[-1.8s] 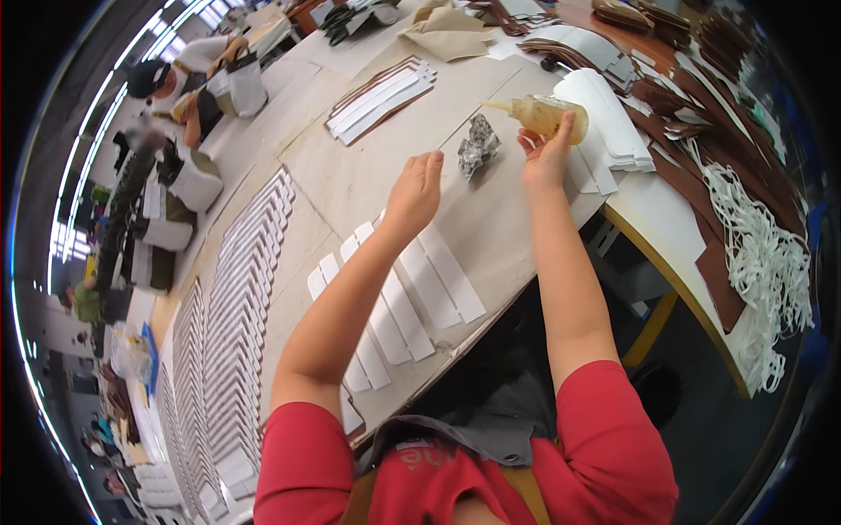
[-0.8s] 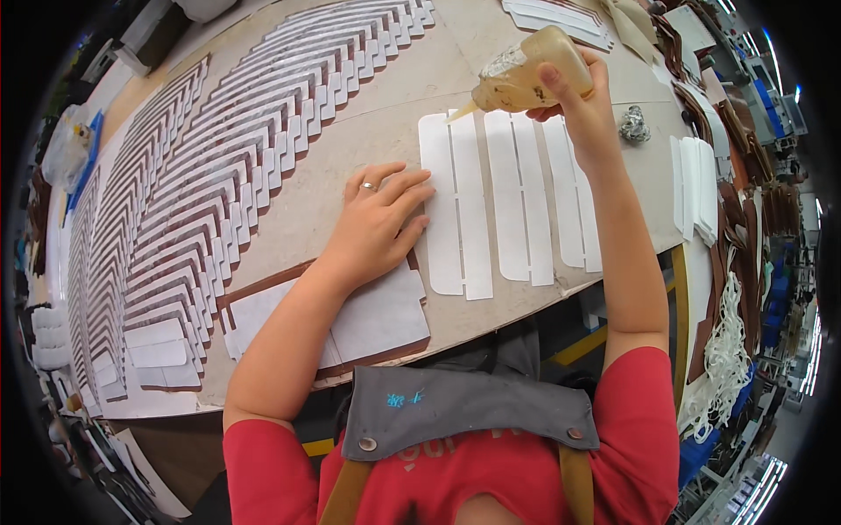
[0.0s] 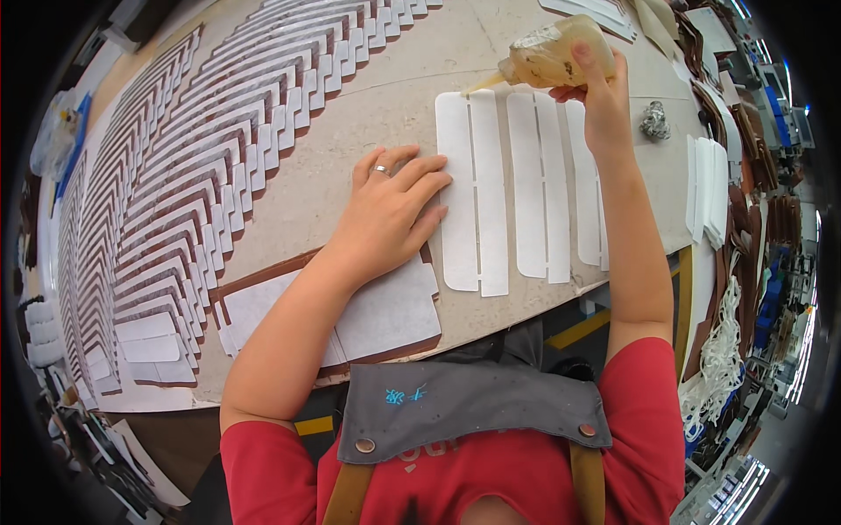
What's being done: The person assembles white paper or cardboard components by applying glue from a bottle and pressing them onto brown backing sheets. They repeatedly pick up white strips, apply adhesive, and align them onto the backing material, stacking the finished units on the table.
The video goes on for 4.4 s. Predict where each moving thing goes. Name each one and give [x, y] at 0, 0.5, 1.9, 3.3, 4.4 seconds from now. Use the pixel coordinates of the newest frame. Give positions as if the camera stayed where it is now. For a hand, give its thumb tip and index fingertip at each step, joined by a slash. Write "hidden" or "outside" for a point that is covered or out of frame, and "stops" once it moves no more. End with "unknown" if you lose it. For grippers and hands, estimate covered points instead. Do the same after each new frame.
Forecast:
glue squeeze bottle: [556, 56] [560, 101] [566, 60] [604, 257] [585, 84]
right hand: [581, 45]/[582, 48] [585, 86]/[583, 83] [600, 44]/[571, 50] [587, 323]/[616, 192] [606, 80]/[604, 69]

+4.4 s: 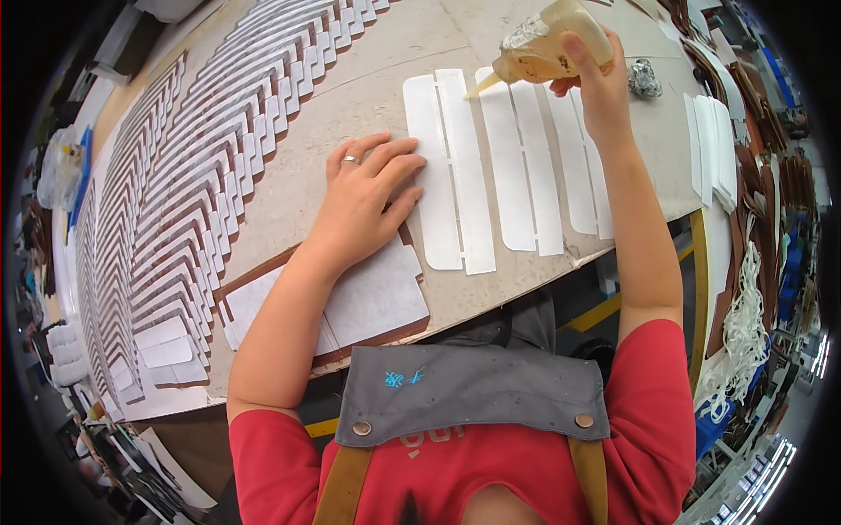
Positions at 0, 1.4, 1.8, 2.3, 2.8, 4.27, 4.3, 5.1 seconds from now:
glue squeeze bottle: [552, 46] [586, 38] [585, 48] [604, 120] [630, 101] [629, 224] [633, 229] [596, 47]
left hand: [411, 192]/[416, 165] [479, 208]/[490, 180] [488, 219]/[493, 201] stops
right hand: [569, 36]/[572, 29] [609, 29]/[602, 33] [603, 35]/[599, 36] [629, 109]/[613, 95] [670, 103]/[625, 84] [609, 283]/[641, 158] [604, 291]/[643, 165] [596, 48]/[617, 34]

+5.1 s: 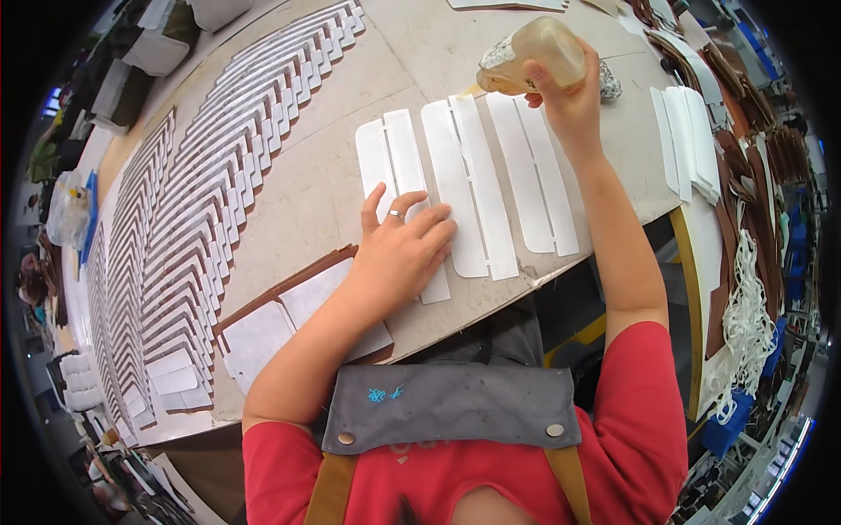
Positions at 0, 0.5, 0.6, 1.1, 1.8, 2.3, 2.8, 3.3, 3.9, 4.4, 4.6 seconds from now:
glue squeeze bottle: [532, 60] [549, 66] [553, 73] [580, 145] [606, 80] [614, 87] [576, 55] [593, 90] [615, 176] [594, 61] [584, 56]
left hand: [440, 248]/[448, 231] [440, 248]/[452, 229] [439, 248]/[451, 227] [438, 246]/[449, 228] [449, 231]/[447, 216] [476, 228]/[475, 209] [515, 229]/[514, 204] stops
right hand: [528, 63]/[555, 41] [555, 62]/[571, 49] [563, 66]/[571, 56] [594, 135]/[591, 113] [636, 77]/[608, 74] [651, 86]/[617, 85] [586, 49]/[593, 45] [611, 82]/[606, 71] [646, 173]/[623, 139] [606, 55]/[600, 53] [591, 48]/[597, 52]

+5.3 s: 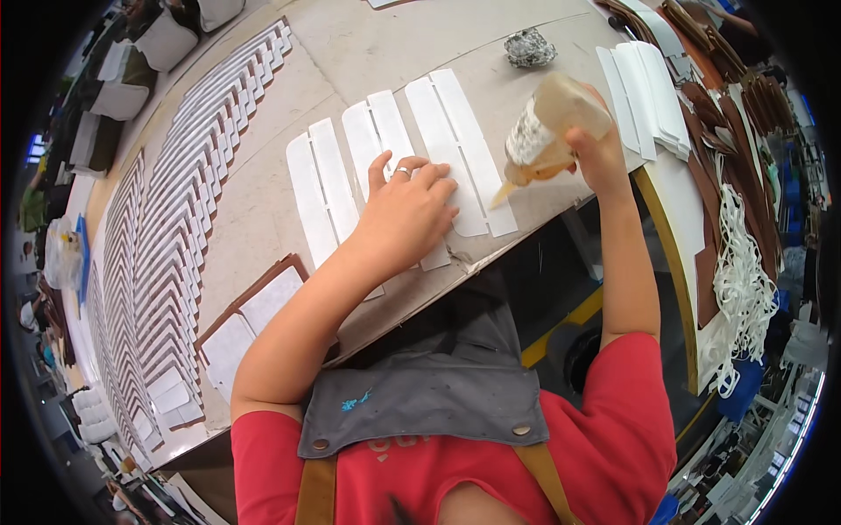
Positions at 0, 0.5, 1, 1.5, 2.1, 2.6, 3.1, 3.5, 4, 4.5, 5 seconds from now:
glue squeeze bottle: [555, 129] [595, 188] [513, 35] [522, 36] [570, 110] [634, 154] [561, 136] [564, 136] stops
white slotted strip: [326, 205] [326, 205] [326, 205] [326, 205] [326, 205] [326, 205] [326, 205] [326, 205] [326, 205] [337, 205] [245, 221]
left hand: [445, 210]/[446, 188] [447, 209]/[445, 188] [448, 210]/[447, 188] [451, 209]/[448, 189] [446, 206]/[445, 188] [447, 195]/[444, 182] [370, 200]/[359, 190] [284, 301]/[284, 305] [404, 399]/[382, 388] [339, 294]/[343, 280] [215, 293]/[211, 286]
right hand: [563, 130]/[557, 90] [580, 240]/[602, 129] [500, 39]/[531, 20] [516, 33]/[538, 23] [577, 101]/[579, 84] [680, 146]/[632, 116] [544, 109]/[568, 105] [539, 103]/[560, 69] [421, 225]/[412, 201] [456, 241]/[444, 224] [396, 234]/[386, 194]

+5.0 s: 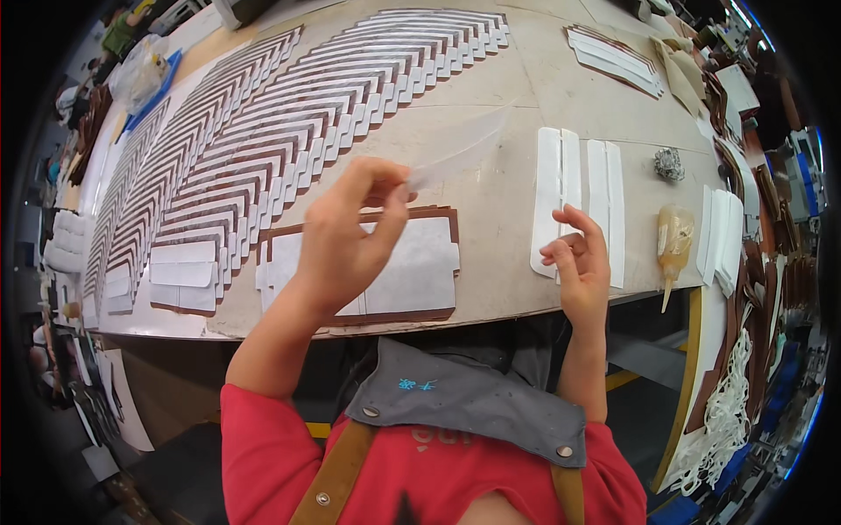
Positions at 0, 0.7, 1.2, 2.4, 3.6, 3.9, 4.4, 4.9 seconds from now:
white slotted strip: [453, 151] [364, 204] [365, 267] [364, 261] stops
left hand: [398, 188]/[400, 179] [255, 263]/[249, 253] [288, 305]/[280, 299] [291, 294]/[294, 265] [352, 280]/[359, 262] [355, 279]/[359, 262] [340, 247]/[339, 227] [342, 280]/[349, 267]
right hand: [557, 243]/[565, 210] [489, 200]/[516, 159] [466, 290]/[466, 258] [454, 285]/[446, 256] [390, 253]/[384, 241] [388, 236]/[383, 223] [386, 231]/[382, 226] [403, 270]/[379, 248]

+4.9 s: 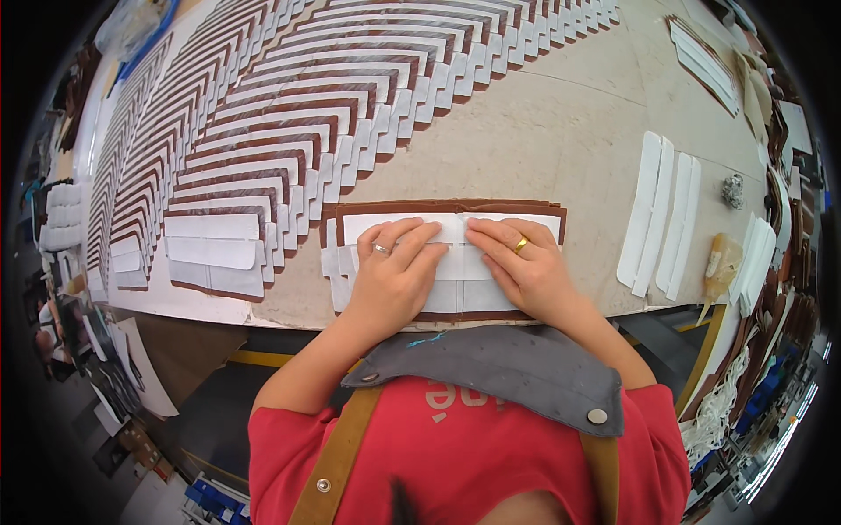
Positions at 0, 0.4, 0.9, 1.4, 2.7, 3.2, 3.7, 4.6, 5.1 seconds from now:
white slotted strip: [455, 245] [449, 246] [455, 239] [450, 245] [459, 216] [549, 185] [695, 85] [684, 68] [684, 68]
brown backing sheet with white lining: [457, 264] [457, 264] [457, 264] [454, 270] [467, 243] [570, 213] [703, 100] [687, 74] [687, 74]
left hand: [426, 263]/[437, 251] [421, 266]/[439, 236] [411, 264]/[424, 238] [347, 228]/[322, 197] [339, 217]/[319, 178] [408, 199]/[422, 176] [638, 55]/[644, 51] [656, 37]/[653, 33] [656, 40]/[652, 35]
right hand: [496, 259]/[477, 236] [490, 257]/[456, 226] [487, 217]/[481, 192] [476, 216]/[479, 213] [561, 234]/[556, 234] [628, 249]/[628, 240] [732, 137]/[730, 137] [718, 101]/[717, 90] [719, 101]/[718, 93]

